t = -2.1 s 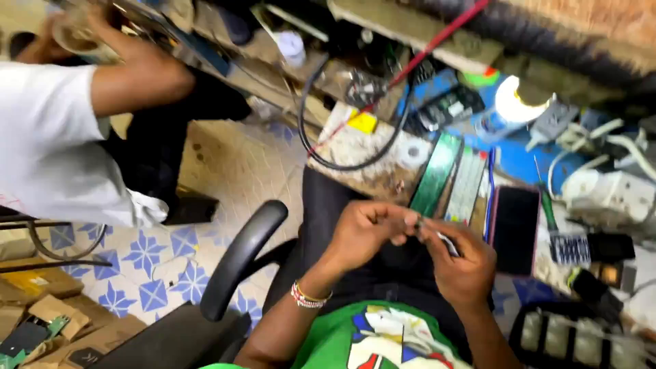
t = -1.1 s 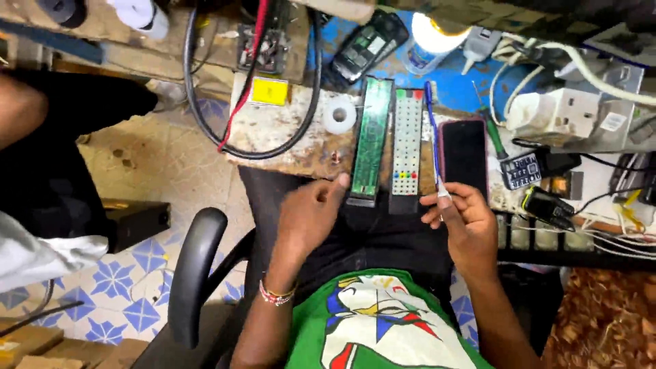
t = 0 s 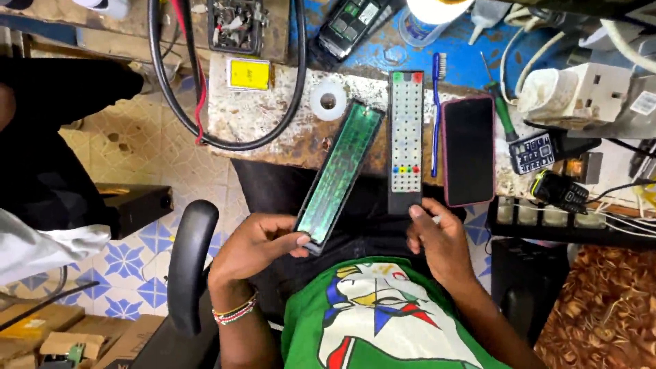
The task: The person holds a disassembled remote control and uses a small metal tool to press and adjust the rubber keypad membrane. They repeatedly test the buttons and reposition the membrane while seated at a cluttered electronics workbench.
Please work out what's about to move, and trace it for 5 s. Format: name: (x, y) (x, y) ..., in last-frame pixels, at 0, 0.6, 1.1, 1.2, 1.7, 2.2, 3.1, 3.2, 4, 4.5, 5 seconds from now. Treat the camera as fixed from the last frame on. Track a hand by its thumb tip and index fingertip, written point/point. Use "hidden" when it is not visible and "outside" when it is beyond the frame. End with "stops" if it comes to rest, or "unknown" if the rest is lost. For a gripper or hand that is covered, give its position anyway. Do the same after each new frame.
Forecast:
remote half with green circuit board: (340, 176) (299, 174) (351, 135) (354, 131) stops
remote half with white rubber keypad: (406, 141) (455, 162) (404, 155) (388, 148) (383, 137) stops
small white glue tube: (436, 219) (480, 252) (441, 232) (423, 222) (429, 193) (404, 153) (395, 153) (394, 153) (394, 151) (394, 152) hidden
left hand: (308, 239)/(315, 239) (274, 247)/(276, 253) (336, 199)/(341, 195) (339, 196)/(345, 190) (383, 226)/(388, 198) (385, 218)/(375, 215) (375, 202)/(377, 199) (375, 202)/(376, 197) stops
right hand: (415, 211)/(406, 201) (457, 238)/(448, 236) (419, 221)/(411, 214) (402, 214)/(394, 207) (426, 199)/(429, 185) (410, 153)/(408, 147) (401, 162)/(391, 146) (403, 168)/(390, 144) (406, 157)/(391, 141) (406, 151)/(389, 141) (409, 152)/(387, 140)

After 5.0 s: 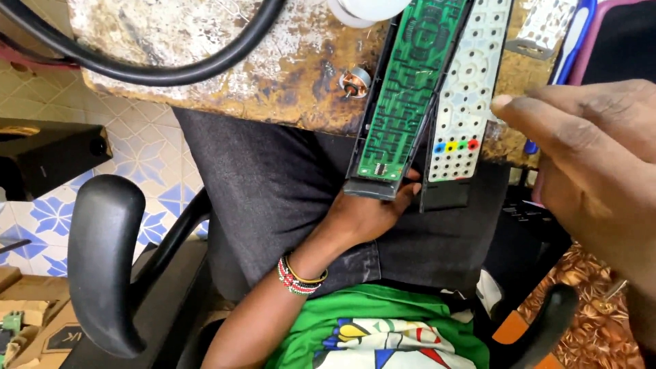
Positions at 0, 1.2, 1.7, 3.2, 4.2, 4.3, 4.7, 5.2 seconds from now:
small white glue tube: hidden hidden hidden hidden hidden hidden (594, 137) (541, 229)
left hand: (414, 187)/(414, 175) (414, 189)/(415, 175) (414, 188)/(415, 178) (413, 191)/(417, 180) (412, 191)/(418, 181) (413, 190)/(417, 180) (416, 191)/(417, 180) (424, 213)/(416, 215)
right hand: (549, 126)/(506, 97) (540, 110)/(500, 91) (543, 106)/(498, 91) (543, 121)/(501, 98) (534, 112)/(504, 96) (521, 125)/(511, 98) (623, 137)/(580, 117) outside

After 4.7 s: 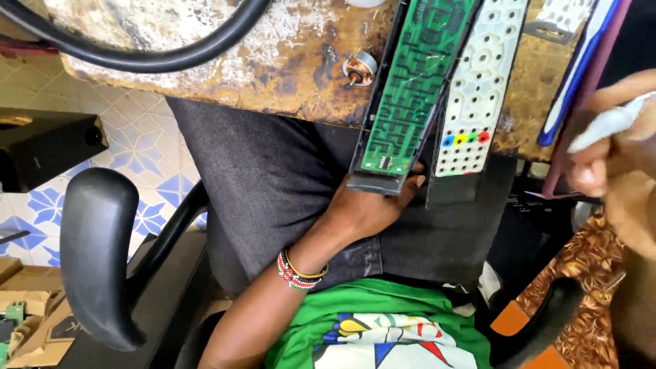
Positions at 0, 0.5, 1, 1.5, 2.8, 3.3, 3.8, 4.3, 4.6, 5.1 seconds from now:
small white glue tube: (609, 123) (551, 222) (476, 351) outside (432, 320) (432, 319) (426, 307) (430, 313) (439, 320) (444, 311)
left hand: (417, 181)/(419, 170) (426, 204)/(417, 206) outside outside (465, 312)/(461, 322) (464, 313)/(462, 320) (458, 301)/(457, 309) (464, 308)/(460, 316) (472, 315)/(470, 325) (482, 310)/(476, 321)
right hand: (642, 124)/(595, 103) outside (475, 312)/(451, 306) outside unknown

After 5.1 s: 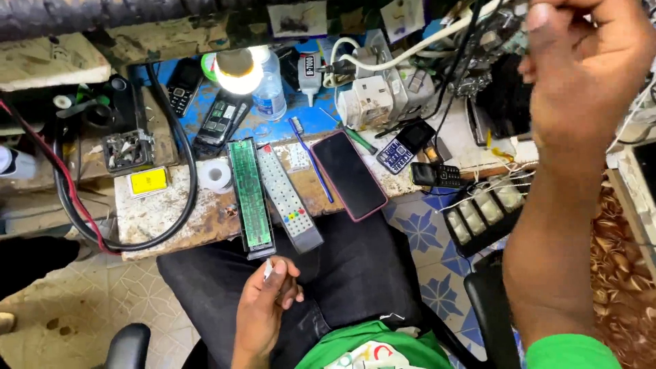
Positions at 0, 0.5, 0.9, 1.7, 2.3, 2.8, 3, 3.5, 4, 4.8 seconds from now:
small white glue tube: (268, 271) (320, 279) (313, 277) (317, 271) stops
left hand: (282, 262)/(297, 276) (323, 276)/(334, 287) (318, 279)/(321, 289) (317, 274)/(321, 283) (315, 272)/(320, 282) stops
right hand: (538, 8)/(540, 2) (330, 207)/(331, 199) (289, 190)/(293, 189) (284, 188)/(290, 190) (284, 187)/(289, 188) (284, 185)/(289, 186) (284, 185)/(290, 187) (282, 179)/(288, 182) (277, 185)/(281, 184) (275, 184)/(279, 183)

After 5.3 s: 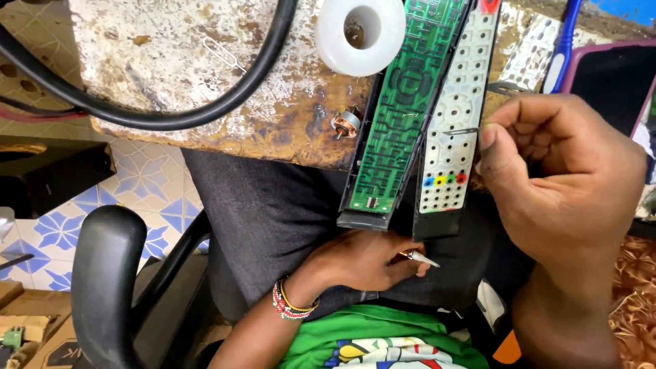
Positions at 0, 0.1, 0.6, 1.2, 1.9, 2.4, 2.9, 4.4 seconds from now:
thin metal pin: (461, 131) (472, 139) (467, 144) (481, 140) (449, 130) (453, 131) (451, 133) (465, 147)
right hand: (489, 121)/(493, 125) (498, 130)/(503, 132) (492, 135)/(500, 139) (505, 134)/(512, 130) (472, 119)/(481, 122) (471, 126)/(476, 129) (472, 133)/(478, 125) (490, 141)/(496, 141)

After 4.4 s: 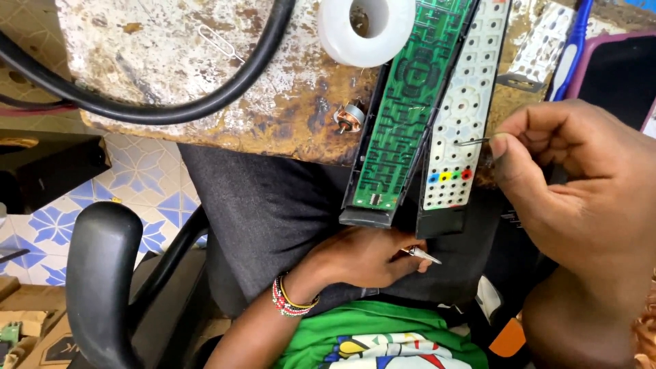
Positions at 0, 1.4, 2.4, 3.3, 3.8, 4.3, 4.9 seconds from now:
thin metal pin: (473, 141) (458, 125) (482, 146) (473, 137) (466, 134) (458, 127) (528, 149)
right hand: (499, 135)/(505, 135) (478, 123)/(486, 116) (504, 142)/(515, 143) (498, 127)/(502, 129) (491, 128)/(495, 130) (484, 118)/(490, 120) (566, 150)/(572, 144)

